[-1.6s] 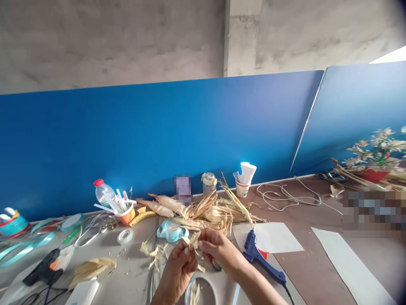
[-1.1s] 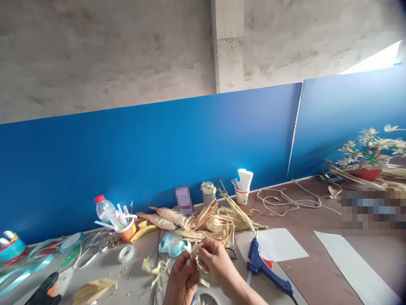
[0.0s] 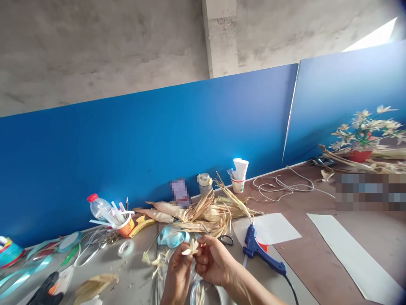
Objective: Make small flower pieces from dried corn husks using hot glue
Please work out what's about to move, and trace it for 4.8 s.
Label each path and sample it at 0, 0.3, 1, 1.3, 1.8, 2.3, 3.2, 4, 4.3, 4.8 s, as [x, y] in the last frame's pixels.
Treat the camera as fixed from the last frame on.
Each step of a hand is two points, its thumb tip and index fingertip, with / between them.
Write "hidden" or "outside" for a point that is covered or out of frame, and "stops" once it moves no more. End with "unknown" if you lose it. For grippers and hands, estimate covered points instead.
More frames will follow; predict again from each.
small corn husk flower: [192, 248] [192, 248] [184, 240] [182, 240] [181, 238] [180, 234] stops
blue hot glue gun: [255, 246] [255, 246] [255, 246] [254, 246] [234, 262] [202, 256] stops
left hand: [193, 253]/[191, 250] [192, 253]/[191, 252] [184, 247]/[184, 249] [182, 246]/[181, 248] [182, 245]/[180, 247] [181, 246]/[179, 244] [182, 245]/[180, 244] [181, 244]/[181, 240] [180, 244]/[179, 243] [180, 245]/[179, 243]
right hand: [198, 242]/[201, 246] [205, 231]/[206, 235] [267, 258]/[263, 246] [264, 256]/[258, 245] [240, 279]/[235, 267] [201, 279]/[206, 269] [203, 281]/[208, 271] [201, 276]/[210, 268] [201, 279]/[211, 272] [200, 281]/[210, 271]

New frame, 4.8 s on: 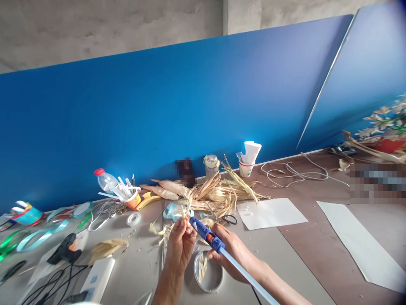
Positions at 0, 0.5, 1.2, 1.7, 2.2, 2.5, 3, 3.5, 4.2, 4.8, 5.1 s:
small corn husk flower: [187, 212] [187, 212] [185, 214] [185, 213] [185, 214] [186, 213] [188, 215] [190, 217] [190, 219] [195, 221] [198, 222]
blue hot glue gun: [207, 235] [208, 235] [221, 234] [254, 223] stops
left hand: [186, 221]/[185, 219] [186, 221]/[184, 220] [185, 221]/[183, 221] [186, 221]/[183, 221] [187, 221]/[185, 223] [187, 221]/[185, 221] [190, 221]/[188, 222] [191, 221]/[191, 223] [190, 222]/[188, 222] [194, 223]/[191, 223] [196, 226]/[195, 224]
right hand: [205, 254]/[215, 246] [207, 254]/[214, 246] [217, 249]/[223, 240] [262, 230]/[261, 223] [267, 234]/[263, 227] [261, 232]/[256, 214] [192, 221]/[187, 224] [192, 221]/[192, 228] [192, 220]/[191, 227] [199, 211]/[204, 221] [200, 211]/[206, 221]

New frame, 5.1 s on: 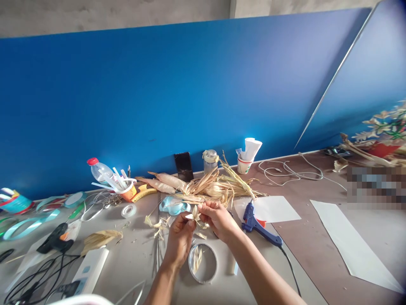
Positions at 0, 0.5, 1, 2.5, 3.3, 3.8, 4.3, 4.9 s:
small corn husk flower: [195, 216] [192, 214] [186, 209] [192, 220] [190, 215] [179, 213] [179, 211] [179, 208]
left hand: [193, 220]/[192, 219] [192, 218]/[191, 215] [187, 216]/[184, 213] [194, 227]/[193, 223] [190, 222]/[189, 225] [182, 218]/[181, 217] [181, 215]/[179, 210] [180, 214]/[178, 211]
right hand: [198, 206]/[203, 216] [200, 201]/[200, 214] [185, 222]/[185, 219] [196, 212]/[200, 219] [204, 197]/[197, 207] [185, 181]/[183, 182] [188, 184]/[184, 183] [191, 182]/[197, 171]

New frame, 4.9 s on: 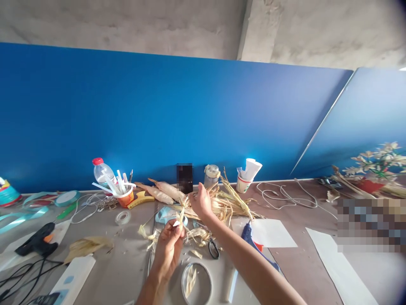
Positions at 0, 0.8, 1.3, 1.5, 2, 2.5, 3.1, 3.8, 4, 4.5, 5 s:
right hand: [192, 195]/[198, 184] [180, 181]/[197, 173] [180, 178]/[197, 173] [182, 181]/[198, 172] [183, 192]/[182, 192] [188, 192]/[186, 192] [188, 190]/[186, 189] [184, 193]/[184, 191] [184, 192]/[183, 190] [184, 196]/[185, 198] [181, 192]/[180, 190]

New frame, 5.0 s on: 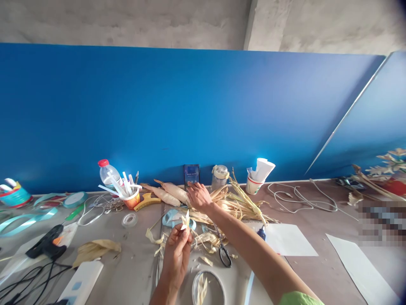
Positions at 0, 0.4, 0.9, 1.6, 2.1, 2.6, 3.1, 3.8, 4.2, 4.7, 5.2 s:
small corn husk flower: [186, 222] [187, 222] [186, 222] [187, 222] [187, 223] [200, 230] [210, 238] [215, 249] [214, 255] [202, 240] [202, 238]
left hand: [189, 230]/[186, 229] [190, 231]/[187, 229] [189, 231]/[186, 229] [189, 231]/[186, 229] [189, 231]/[187, 230] [202, 239]/[197, 232] [210, 244]/[208, 241] [220, 255]/[221, 257] [219, 258]/[224, 262] [204, 240]/[205, 241] [207, 241]/[208, 241]
right hand: [188, 193]/[187, 191] [191, 198]/[192, 199] [190, 196]/[189, 195] [195, 197]/[195, 197] [203, 201]/[200, 204] [208, 241]/[204, 238] [217, 233]/[213, 239] [218, 235]/[223, 247] [215, 237]/[224, 254] [226, 227]/[214, 230] [217, 233]/[218, 242]

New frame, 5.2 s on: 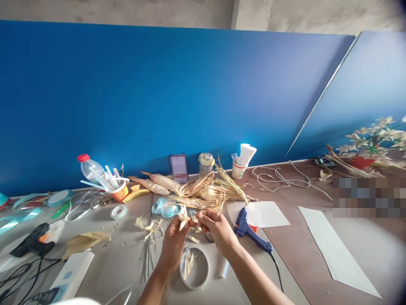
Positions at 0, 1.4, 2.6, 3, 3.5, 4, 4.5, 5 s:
small corn husk flower: [185, 219] [194, 224] [191, 220] [181, 216] [180, 217] [183, 217] [181, 217] [178, 217]
black-handled scissors: [209, 235] [209, 235] [209, 235] [209, 235] [209, 227] [209, 225] [213, 217] [216, 216]
left hand: [189, 222]/[191, 221] [192, 225]/[195, 224] [193, 224]/[193, 223] [184, 220]/[184, 219] [182, 220]/[185, 219] [182, 221]/[183, 218] [181, 220]/[182, 219] [178, 218]/[181, 222]
right hand: [198, 214]/[199, 222] [197, 216]/[200, 223] [199, 211]/[199, 218] [210, 212]/[206, 209] [215, 235]/[213, 223] [215, 232]/[211, 217] [218, 225]/[209, 218] [216, 225]/[206, 213]

